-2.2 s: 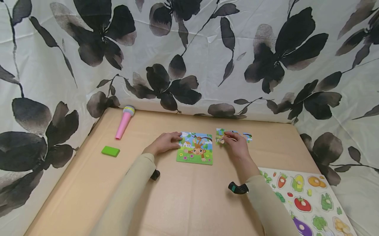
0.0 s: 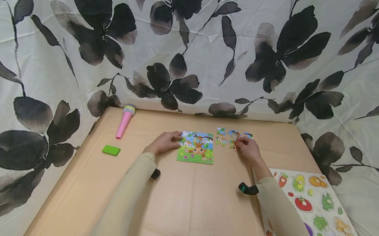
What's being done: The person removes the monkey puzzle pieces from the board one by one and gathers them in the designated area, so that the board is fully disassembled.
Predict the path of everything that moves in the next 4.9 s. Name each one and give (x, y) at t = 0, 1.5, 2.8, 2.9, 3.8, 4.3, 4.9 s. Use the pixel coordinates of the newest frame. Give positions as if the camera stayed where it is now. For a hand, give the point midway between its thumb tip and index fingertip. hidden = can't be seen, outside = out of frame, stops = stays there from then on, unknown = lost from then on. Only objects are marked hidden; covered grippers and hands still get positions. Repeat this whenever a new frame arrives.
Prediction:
blue and green puzzle piece: (207, 146) (206, 146) (206, 147) (206, 147) (206, 147) (217, 142) (246, 147)
right hand: (236, 142) (201, 149) (199, 149) (199, 149) (200, 148) (211, 141) (243, 148)

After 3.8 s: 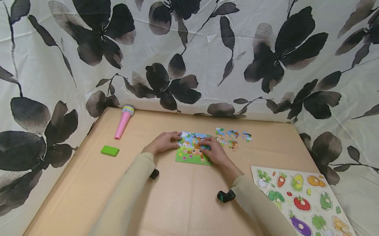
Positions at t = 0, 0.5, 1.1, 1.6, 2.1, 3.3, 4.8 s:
blue and green puzzle piece: (205, 147) (216, 142) (245, 147) (250, 149) stops
right hand: (199, 148) (210, 142) (242, 148) (248, 148) (248, 148) (226, 140) (182, 156)

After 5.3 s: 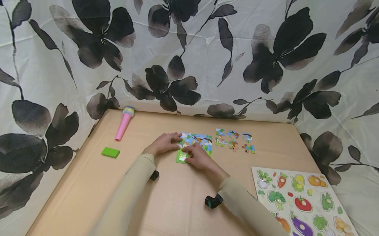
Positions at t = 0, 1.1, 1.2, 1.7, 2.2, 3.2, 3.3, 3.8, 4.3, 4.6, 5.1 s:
green flowered corner puzzle piece: (184, 155) (185, 155) (186, 153) (190, 152) (203, 148) (220, 155) stops
right hand: (182, 156) (183, 156) (185, 155) (190, 150) (203, 147) (220, 155) (220, 155) (220, 156) (220, 157) (220, 156) (202, 154)

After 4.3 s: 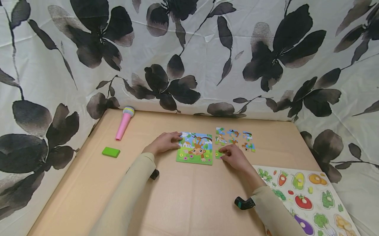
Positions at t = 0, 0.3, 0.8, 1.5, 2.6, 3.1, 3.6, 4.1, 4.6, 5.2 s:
green edge puzzle piece: (194, 156) (194, 156) (194, 156) (194, 156) (194, 155) (194, 155) (195, 155) (197, 154) (212, 150) (235, 157)
right hand: (220, 155) (220, 155) (202, 153) (194, 155) (191, 157) (190, 156) (193, 157) (193, 154) (209, 149) (236, 156)

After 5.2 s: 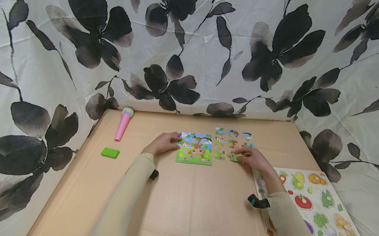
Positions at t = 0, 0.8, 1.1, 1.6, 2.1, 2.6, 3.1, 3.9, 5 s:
right hand: (235, 156) (233, 157) (234, 157) (233, 156) (208, 151) (201, 157) (200, 158) (200, 158) (200, 153)

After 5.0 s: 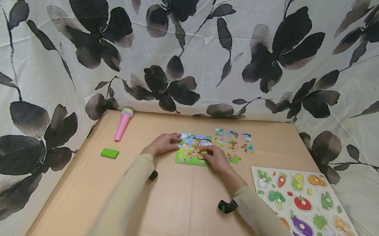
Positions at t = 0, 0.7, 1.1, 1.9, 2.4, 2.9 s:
green corner puzzle piece: (203, 155) (209, 151) (241, 155) (249, 159) stops
right hand: (200, 154) (207, 150) (240, 153) (249, 159) stops

